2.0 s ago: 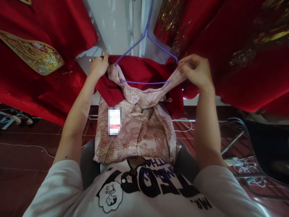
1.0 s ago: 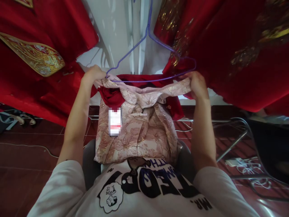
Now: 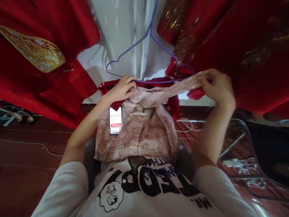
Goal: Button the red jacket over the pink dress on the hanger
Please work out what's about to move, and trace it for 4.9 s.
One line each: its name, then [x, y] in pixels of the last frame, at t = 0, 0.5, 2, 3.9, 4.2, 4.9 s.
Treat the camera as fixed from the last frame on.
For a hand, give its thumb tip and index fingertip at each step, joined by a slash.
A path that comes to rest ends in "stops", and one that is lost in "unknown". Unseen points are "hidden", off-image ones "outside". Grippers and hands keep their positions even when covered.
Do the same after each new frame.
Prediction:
pink brocade dress: [138, 124] [138, 124] [137, 123] [140, 131] stops
red jacket: [149, 84] [149, 84] [149, 84] [138, 69] [141, 70] [150, 71]
left hand: [134, 90]/[136, 91] [131, 93]/[134, 93] [103, 74]/[98, 68] [133, 60]/[130, 64] [132, 64]/[131, 65] [131, 66]/[128, 68]
right hand: [199, 80]/[196, 78] [201, 82]/[198, 79] [180, 59]/[176, 63] [159, 73]/[163, 72] unknown

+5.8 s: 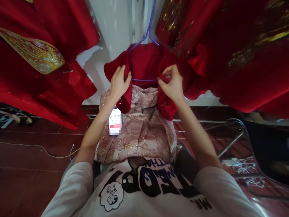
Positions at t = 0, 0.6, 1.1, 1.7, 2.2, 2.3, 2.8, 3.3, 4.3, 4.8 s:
left hand: [133, 72]/[130, 69] [142, 83]/[138, 77] [140, 86]/[140, 83] [145, 86]/[143, 86] [142, 87]/[143, 88] [142, 87]/[143, 88] [143, 94]/[149, 83] [123, 89]/[126, 87] [121, 90]/[124, 89] [126, 91]/[128, 90]
right hand: [156, 77]/[158, 73] [144, 81]/[144, 75] [144, 82]/[144, 77] [143, 83]/[144, 77] [144, 85]/[144, 80] [143, 85]/[143, 80] [145, 95]/[151, 78] [163, 96]/[163, 91] [134, 98]/[138, 95] [137, 95]/[140, 93]

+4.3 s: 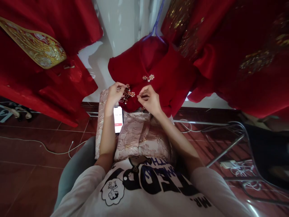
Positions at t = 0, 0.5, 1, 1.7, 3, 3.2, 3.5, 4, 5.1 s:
left hand: [123, 88]/[126, 87] [128, 89]/[131, 88] [131, 91]/[131, 88] [129, 92]/[131, 89] [126, 105]/[128, 104] [126, 105]/[129, 105] [127, 106]/[126, 106] [130, 106]/[127, 105] [129, 108]/[129, 105]
right hand: [137, 97]/[141, 93] [140, 93]/[143, 92] [139, 92]/[139, 91] [137, 89]/[135, 88] [145, 106]/[144, 104] [140, 108]/[144, 105] [135, 105]/[135, 105] [135, 104]/[133, 105] [140, 102]/[138, 101]

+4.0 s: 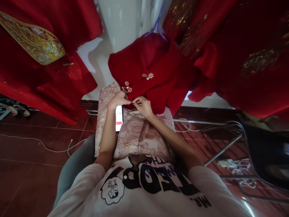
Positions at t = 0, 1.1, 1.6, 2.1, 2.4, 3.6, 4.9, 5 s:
left hand: [130, 104]/[127, 103] [129, 106]/[129, 104] [133, 102]/[133, 100] unknown
right hand: [135, 102]/[133, 103] [140, 100]/[139, 100] [143, 95]/[144, 94] [145, 92]/[147, 93] [144, 93]/[147, 93] [149, 89]/[153, 90] [167, 84]/[169, 83] [168, 75]/[165, 73]

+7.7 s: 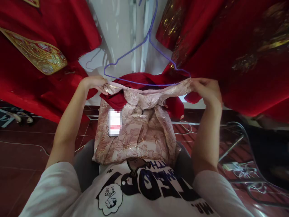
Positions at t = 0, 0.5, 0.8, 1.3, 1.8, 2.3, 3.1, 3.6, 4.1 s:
left hand: [114, 81]/[110, 87] [124, 85]/[126, 85] [134, 91]/[135, 92] [132, 92]/[133, 93] [136, 92]/[137, 93] [135, 92]/[136, 93] [109, 72]/[108, 77] [103, 73]/[104, 77] [122, 58]/[124, 59]
right hand: [191, 83]/[188, 81] [180, 90]/[178, 90] [197, 82]/[193, 77] [200, 83]/[197, 79] [196, 74]/[191, 69] [194, 66]/[191, 68] [178, 59]/[176, 62] [178, 59]/[176, 63] [176, 60]/[175, 64]

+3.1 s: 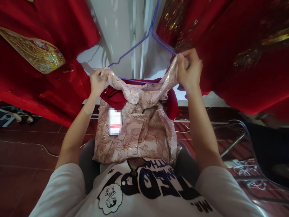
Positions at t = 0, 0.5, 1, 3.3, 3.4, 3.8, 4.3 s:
red jacket: [142, 83] [142, 83] [142, 83] [149, 71] stops
left hand: [108, 71]/[108, 75] [103, 71]/[103, 76] [122, 56]/[124, 57] [133, 58]/[127, 63] [133, 58]/[127, 64] [131, 60]/[125, 66] [133, 62]/[125, 67]

